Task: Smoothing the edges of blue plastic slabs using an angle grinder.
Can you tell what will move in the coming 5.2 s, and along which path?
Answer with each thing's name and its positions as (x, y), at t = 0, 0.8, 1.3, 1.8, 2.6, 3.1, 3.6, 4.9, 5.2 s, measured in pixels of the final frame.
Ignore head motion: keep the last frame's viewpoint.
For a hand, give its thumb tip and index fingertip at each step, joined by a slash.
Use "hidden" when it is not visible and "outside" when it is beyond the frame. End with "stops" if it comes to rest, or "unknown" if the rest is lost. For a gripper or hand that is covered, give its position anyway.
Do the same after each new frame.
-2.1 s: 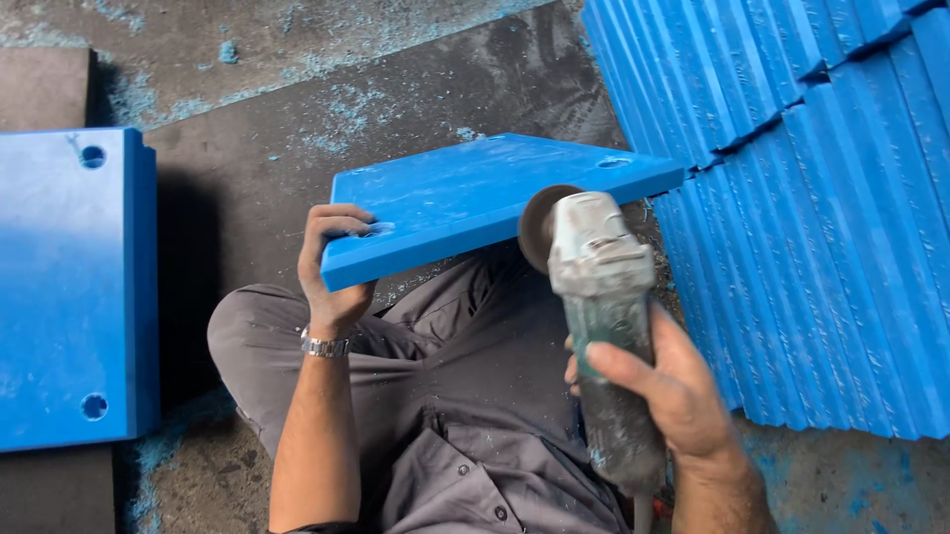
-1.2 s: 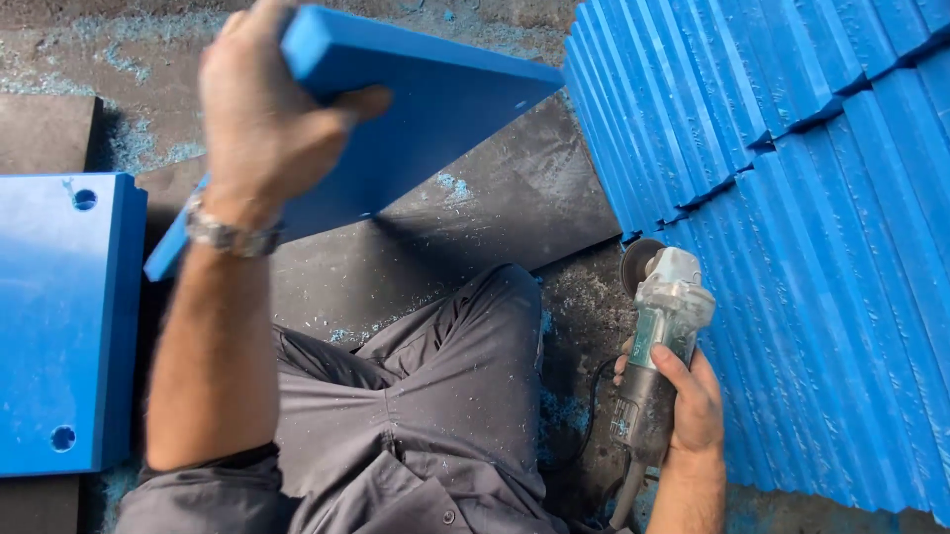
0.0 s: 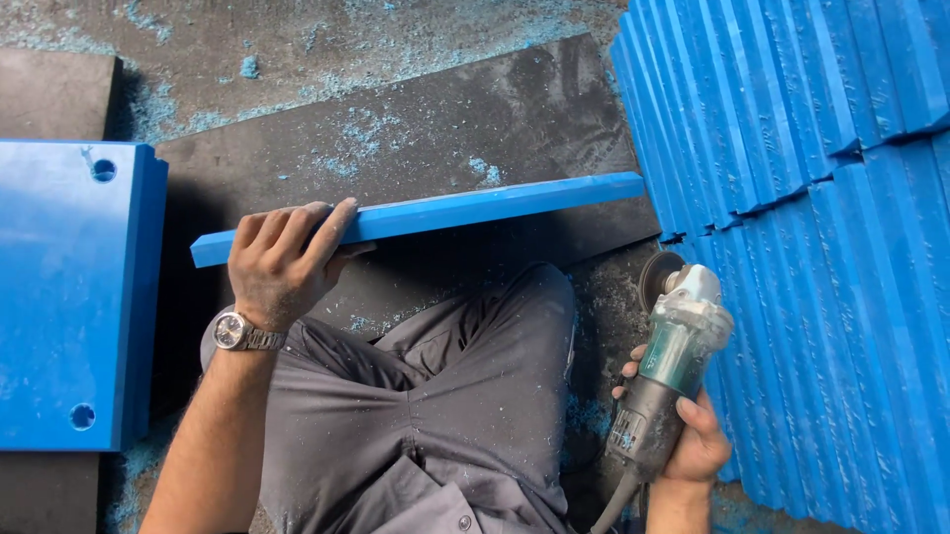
angle grinder: (671, 360) (634, 303) (625, 303) (576, 384) stops
blue plastic slab with corner holes: (423, 217) (457, 201) (451, 198) (457, 246) (431, 276) (398, 291) (45, 447) outside outside
left hand: (351, 244)/(351, 202) (397, 224)/(371, 195) (389, 222)/(367, 189) (434, 256)/(437, 206) (327, 254)/(280, 250) (313, 261)/(299, 282) outside/(15, 532) outside outside
right hand: (682, 398)/(661, 335) (621, 348)/(645, 299) (613, 342)/(622, 306) (597, 329)/(590, 317) (566, 277)/(563, 258) (547, 279)/(545, 247) (259, 299)/(254, 263) (61, 318)/(114, 312) (64, 362)/(93, 354)

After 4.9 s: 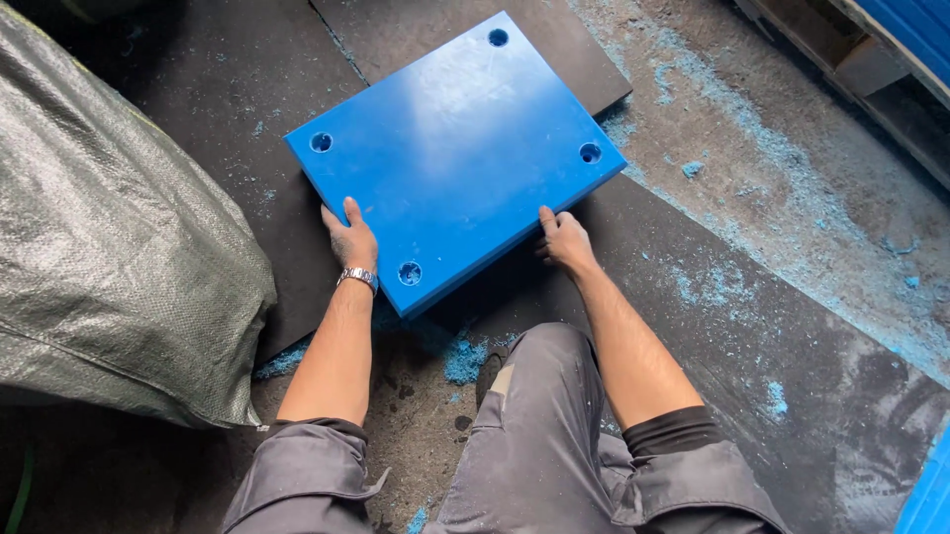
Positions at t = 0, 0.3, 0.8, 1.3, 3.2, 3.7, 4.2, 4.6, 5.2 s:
blue plastic slab with corner holes: (453, 156) (452, 148) (492, 168) stops
blue plastic slab with corner holes: hidden hidden hidden outside outside outside outside (863, 486) (908, 502)
left hand: (348, 198)/(325, 201) (347, 204)/(323, 202) (743, 467)/(747, 440) outside outside outside (770, 371)/(764, 385) outside (868, 477)/(915, 445)
right hand: (542, 207)/(551, 228) (553, 251)/(553, 256) outside outside unknown

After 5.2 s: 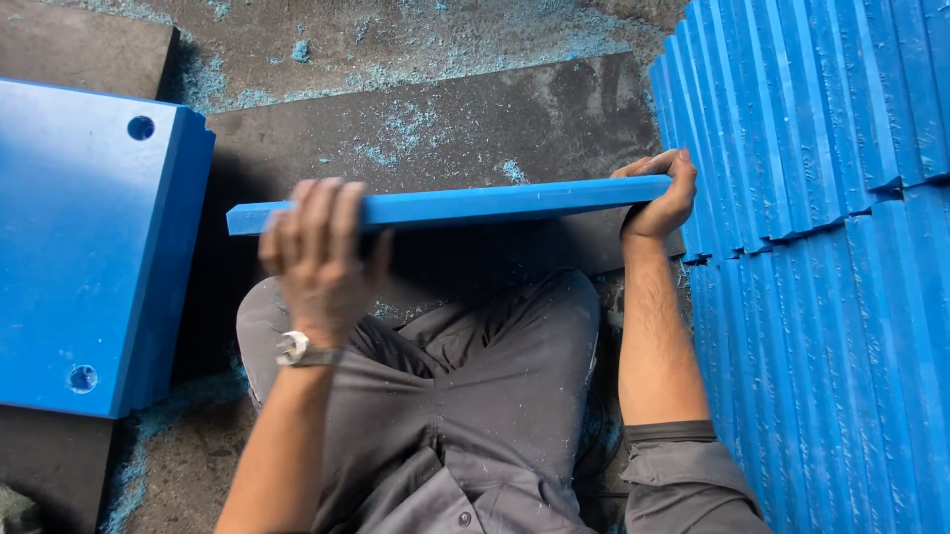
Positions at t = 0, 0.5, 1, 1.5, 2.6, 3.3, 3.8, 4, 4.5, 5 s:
angle grinder: (649, 403) (649, 403) (649, 403) (649, 403) hidden (639, 317) (633, 324) (633, 327) (719, 359) (710, 363)
blue plastic slab with corner holes: (453, 208) (458, 221) (466, 227) (241, 260) (475, 198) (447, 209) (435, 214) (441, 213) (454, 223) (449, 232)
left hand: (390, 226)/(356, 182) (284, 250)/(263, 219) (326, 291)/(280, 255) (451, 186)/(360, 135) (345, 240)/(303, 198) (340, 249)/(275, 210) (342, 257)/(274, 208) (342, 258)/(279, 216) (357, 277)/(294, 225) (355, 288)/(296, 234)
right hand: (689, 151)/(649, 171) (696, 162)/(648, 182) (673, 184)/(652, 194) (601, 163)/(578, 147) (686, 176)/(650, 165) (625, 311)/(648, 313) (612, 336)/(653, 338) (614, 344)/(642, 340) (713, 400)/(689, 347) (707, 399)/(690, 338)

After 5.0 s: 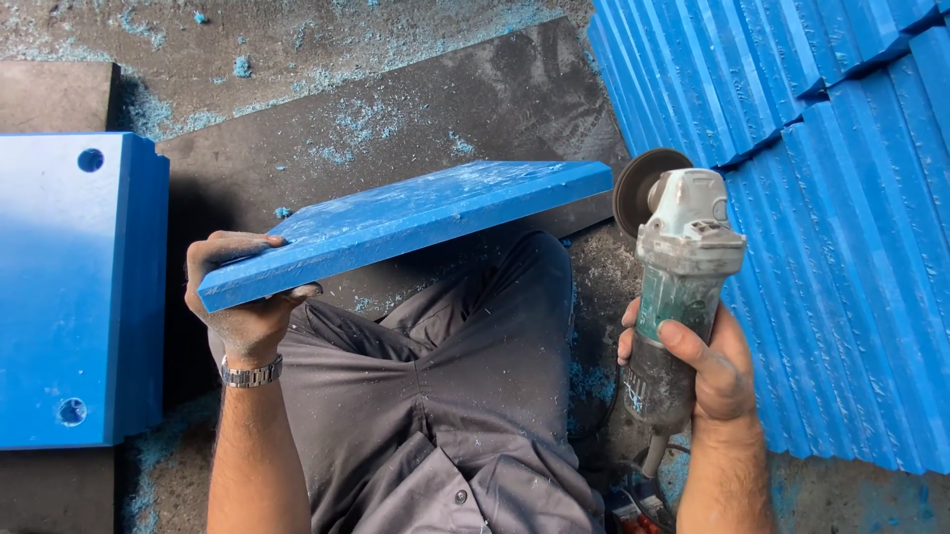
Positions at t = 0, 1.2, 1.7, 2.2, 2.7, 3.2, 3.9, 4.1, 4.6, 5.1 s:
angle grinder: (677, 304) (643, 300) (648, 295) (539, 312) (425, 342) (397, 362) (344, 383) (439, 360) (358, 423) (550, 362)
blue plastic slab with corner holes: (408, 220) (402, 225) (404, 226) (391, 224) (418, 220) (399, 228) (386, 238) (386, 228) (376, 227) (402, 228)
left hand: (324, 287)/(256, 244) (323, 295)/(254, 252) (329, 289)/(256, 248) (324, 279)/(248, 245) (319, 282)/(253, 252) (305, 275)/(254, 255) (311, 285)/(253, 258) (315, 285)/(254, 261) (301, 289)/(257, 265) (315, 286)/(272, 268)
right hand: (671, 333)/(652, 282) (624, 329)/(618, 286) (627, 322)/(617, 278) (513, 359)/(513, 318) (409, 405)/(415, 337) (374, 431)/(377, 363) (322, 462)/(323, 382) (410, 430)/(415, 377) (320, 517)/(327, 428) (537, 405)/(521, 364)

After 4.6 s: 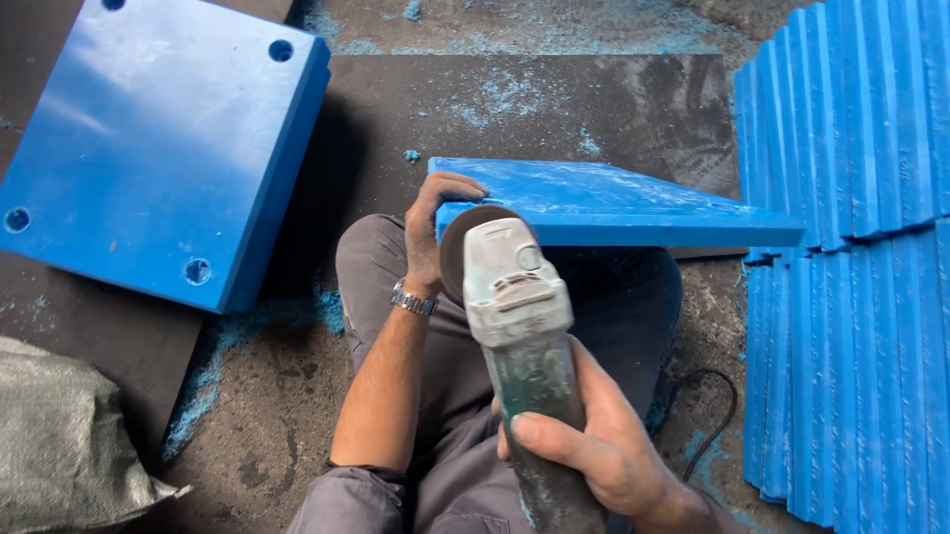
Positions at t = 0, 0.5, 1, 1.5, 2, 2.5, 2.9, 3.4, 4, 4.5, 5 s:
angle grinder: (527, 363) (721, 380) (928, 430) (760, 363) (732, 351) (793, 350) (881, 367) (853, 345) (859, 334) (852, 335) (790, 324)
blue plastic slab with corner holes: (594, 200) (604, 211) (613, 217) (592, 132) (589, 125) (605, 113) (619, 153) (638, 189) (648, 211) stops
left hand: (499, 230)/(474, 195) (503, 232)/(485, 202) (521, 232)/(489, 191) (490, 132)/(462, 100) (490, 117)/(468, 92) (796, 109)/(808, 40) (810, 163)/(820, 154) (566, 208)/(551, 170) (539, 213)/(508, 191) (541, 209)/(509, 187) (549, 211)/(518, 190)
right hand: (528, 423)/(513, 355) (726, 410)/(690, 371) (929, 483)/(896, 403) (722, 375)/(796, 356) (699, 376)/(756, 355) (744, 370)/(808, 355) (840, 391)/(866, 352) (836, 369)/(822, 332) (833, 346)/(835, 318) (819, 348)/(822, 319) (757, 347)/(771, 316)

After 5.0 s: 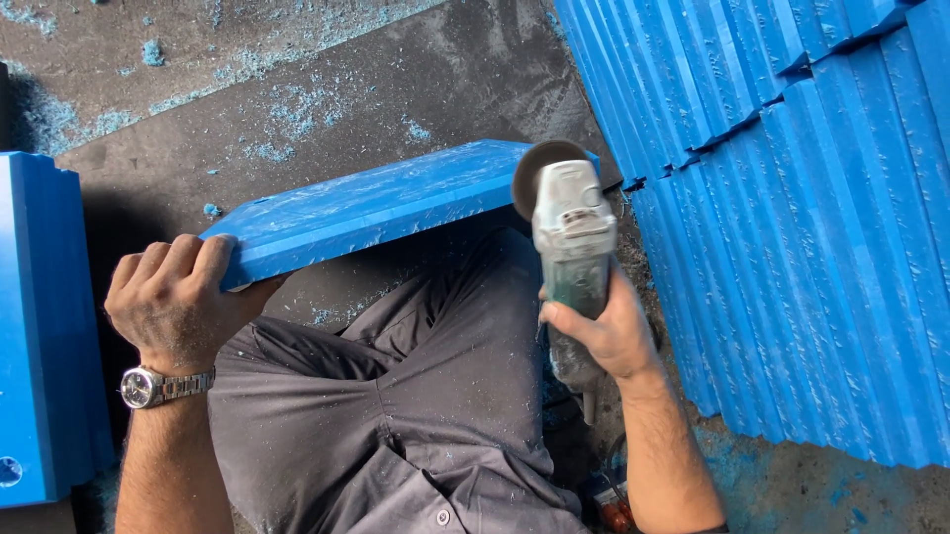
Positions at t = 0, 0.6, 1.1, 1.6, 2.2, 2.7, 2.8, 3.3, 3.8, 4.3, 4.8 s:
angle grinder: (574, 270) (518, 284) (467, 305) (522, 292) (442, 296) (454, 295) (418, 302) (401, 314) (315, 343) (274, 363) (327, 387)
blue plastic slab with corner holes: (404, 200) (395, 200) (386, 200) (396, 207) (361, 196) (360, 200) (357, 199) (358, 202) (364, 207) (369, 208) (374, 200)
left hand: (284, 265)/(220, 267) (285, 267)/(220, 267) (289, 264)/(222, 264) (266, 260)/(210, 242) (259, 257)/(184, 237) (254, 255)/(183, 237) (255, 256)/(185, 238) (254, 258)/(189, 241) (253, 258)/(186, 242) (261, 260)/(190, 242) (263, 257)/(197, 241)
right hand: (548, 314)/(560, 265) (499, 334)/(514, 275) (454, 345)/(477, 286) (490, 329)/(505, 282) (417, 342)/(431, 294) (421, 341)/(436, 293) (393, 351)/(409, 298) (369, 368)/(385, 312) (301, 409)/(313, 334) (266, 428)/(278, 348) (316, 424)/(319, 358)

